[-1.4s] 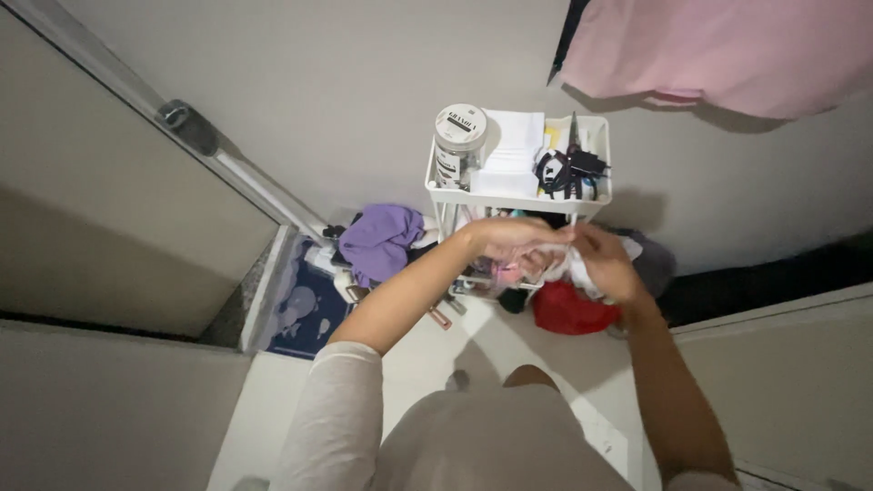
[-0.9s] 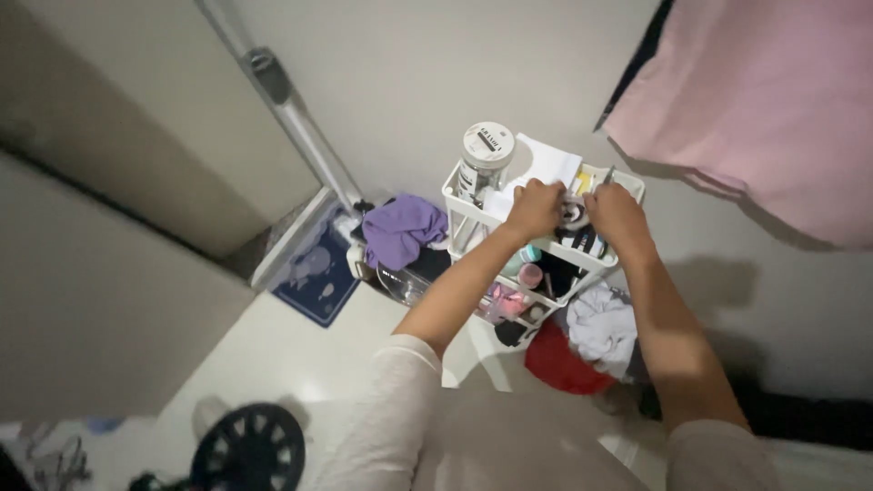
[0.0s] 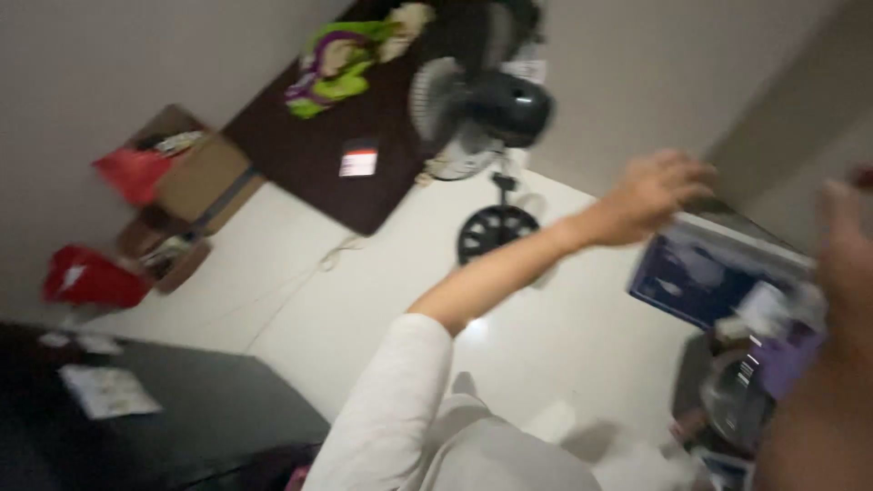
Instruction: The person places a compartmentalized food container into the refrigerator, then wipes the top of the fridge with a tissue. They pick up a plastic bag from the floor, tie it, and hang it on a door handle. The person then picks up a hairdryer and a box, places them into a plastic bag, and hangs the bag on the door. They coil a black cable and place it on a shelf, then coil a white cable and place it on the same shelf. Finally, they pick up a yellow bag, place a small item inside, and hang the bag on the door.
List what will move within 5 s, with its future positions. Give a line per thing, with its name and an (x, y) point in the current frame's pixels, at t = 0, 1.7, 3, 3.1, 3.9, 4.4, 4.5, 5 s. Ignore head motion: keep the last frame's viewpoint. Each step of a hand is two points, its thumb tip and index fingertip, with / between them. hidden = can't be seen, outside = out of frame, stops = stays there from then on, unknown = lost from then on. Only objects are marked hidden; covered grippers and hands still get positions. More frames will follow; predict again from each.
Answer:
left hand: (665, 210)/(706, 191) outside outside outside outside outside stops
right hand: (790, 217)/(825, 196) outside outside outside outside outside outside outside

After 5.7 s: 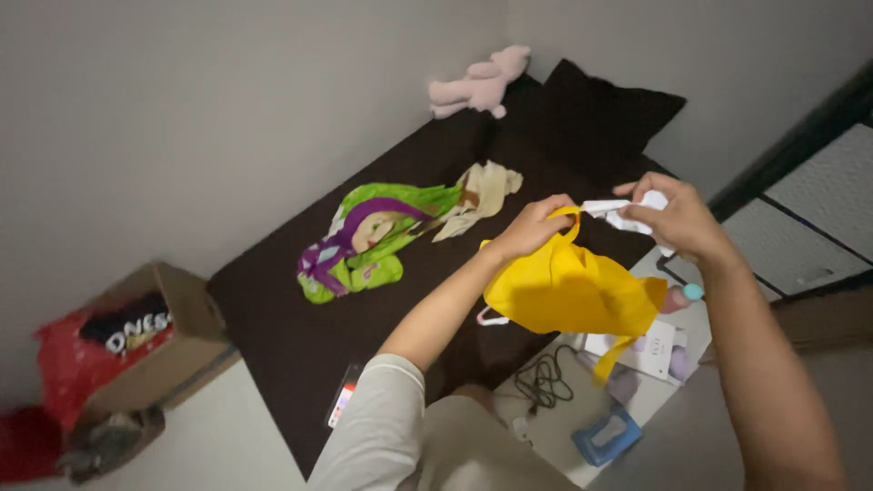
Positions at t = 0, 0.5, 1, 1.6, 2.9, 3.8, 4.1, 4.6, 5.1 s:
yellow tote bag: (570, 291) (427, 343) (179, 457) outside outside outside outside hidden hidden
white paper receipt: (628, 211) (411, 258) (103, 418) outside outside hidden hidden hidden hidden
left hand: (571, 221)/(575, 220) (393, 278)/(400, 271) (100, 410)/(100, 399) outside outside outside outside unknown
right hand: (619, 215)/(628, 208) (403, 273)/(403, 266) (113, 408)/(134, 393) outside outside unknown

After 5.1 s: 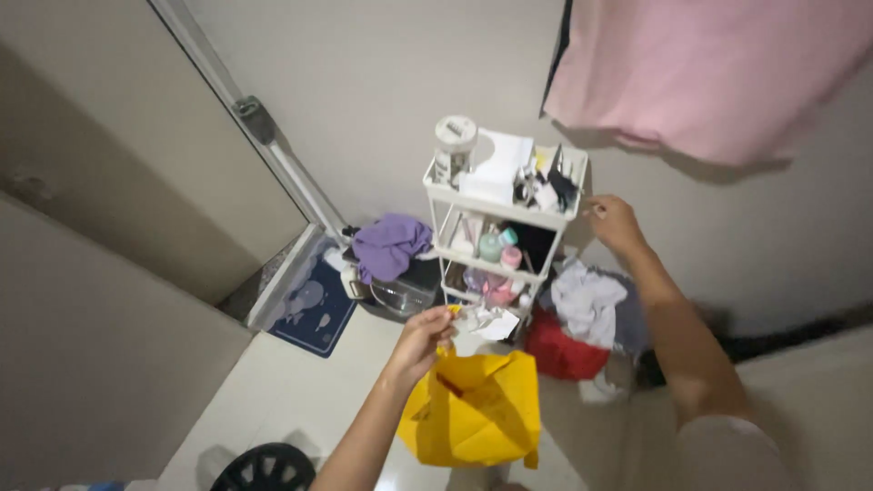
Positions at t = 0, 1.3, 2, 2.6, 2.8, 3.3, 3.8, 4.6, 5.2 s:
yellow tote bag: (475, 406) (538, 301) (502, 314) (514, 331) (512, 336) (495, 313) (504, 321) (501, 328) (510, 323)
white paper receipt: (487, 322) (539, 239) (497, 204) (480, 205) (477, 198) (471, 184) (466, 202) (476, 243) (511, 270)
blue-handled scissors: hidden hidden (530, 231) (509, 240) (512, 239) (552, 266) (535, 269) (543, 278) (539, 279)
left hand: (449, 317)/(459, 316) (503, 245)/(509, 241) (486, 230)/(496, 221) (492, 236)/(497, 225) (498, 238)/(502, 227) (499, 234)/(494, 221) (509, 238)/(502, 225) (519, 249)/(511, 224) (506, 249)/(502, 230)
right hand: (589, 215)/(589, 203) (574, 197)/(586, 187) (545, 229)/(546, 219) (518, 253)/(517, 243) (511, 259)/(519, 247) (535, 289)/(531, 282) (564, 262)/(524, 301) (570, 264)/(532, 305) (537, 271)/(521, 283)

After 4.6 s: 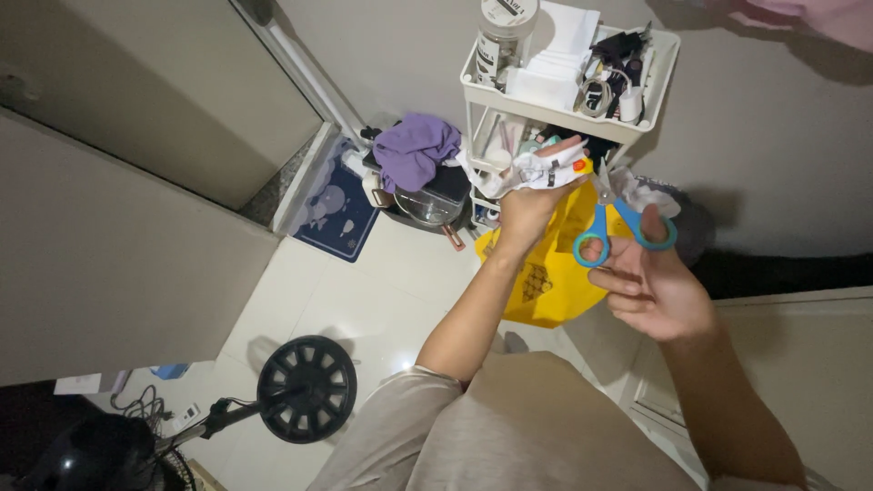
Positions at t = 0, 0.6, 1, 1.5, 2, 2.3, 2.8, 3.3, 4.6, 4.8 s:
yellow tote bag: (552, 273) (562, 266) (580, 284) (582, 264) (567, 280) (571, 288) (597, 299) (591, 485) outside outside
white paper receipt: (529, 168) (569, 203) (535, 201) (478, 110) (479, 94) (518, 96) (707, 172) outside outside outside
blue-handled scissors: (614, 218) (604, 216) (598, 201) (659, 105) (642, 64) (655, 81) (655, 81) (655, 81) hidden hidden
left hand: (584, 177)/(578, 143) (566, 175)/(563, 151) (565, 169)/(565, 154) (543, 170)/(538, 165) (537, 177)/(544, 164) (558, 176)/(563, 161) (634, 245)/(646, 220) (677, 490)/outside outside outside
right hand: (657, 206)/(599, 256) (608, 210)/(582, 221) (620, 199)/(595, 207) (654, 112)/(659, 125) (659, 59)/(661, 57) (584, 169)/(575, 157) (732, 235)/(713, 239) outside outside outside

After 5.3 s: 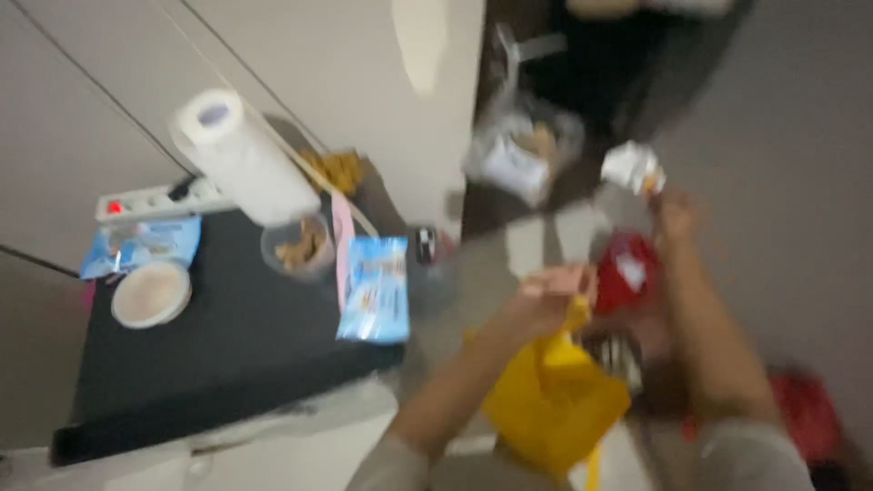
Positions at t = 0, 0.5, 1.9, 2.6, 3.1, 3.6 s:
yellow tote bag: (552, 402) (607, 219) outside outside outside outside
white paper receipt: (633, 168) (537, 107) hidden hidden hidden hidden
small red drink carton: hidden (575, 221) hidden outside (120, 442) (144, 356)
left hand: (576, 284)/(583, 282) (548, 179)/(560, 171) outside outside (11, 489)/(9, 470) (83, 437)/(87, 408)
right hand: (651, 190)/(660, 183) (569, 121)/(565, 117) (589, 451)/(592, 441) outside (94, 456)/(119, 418) (119, 380)/(164, 353)

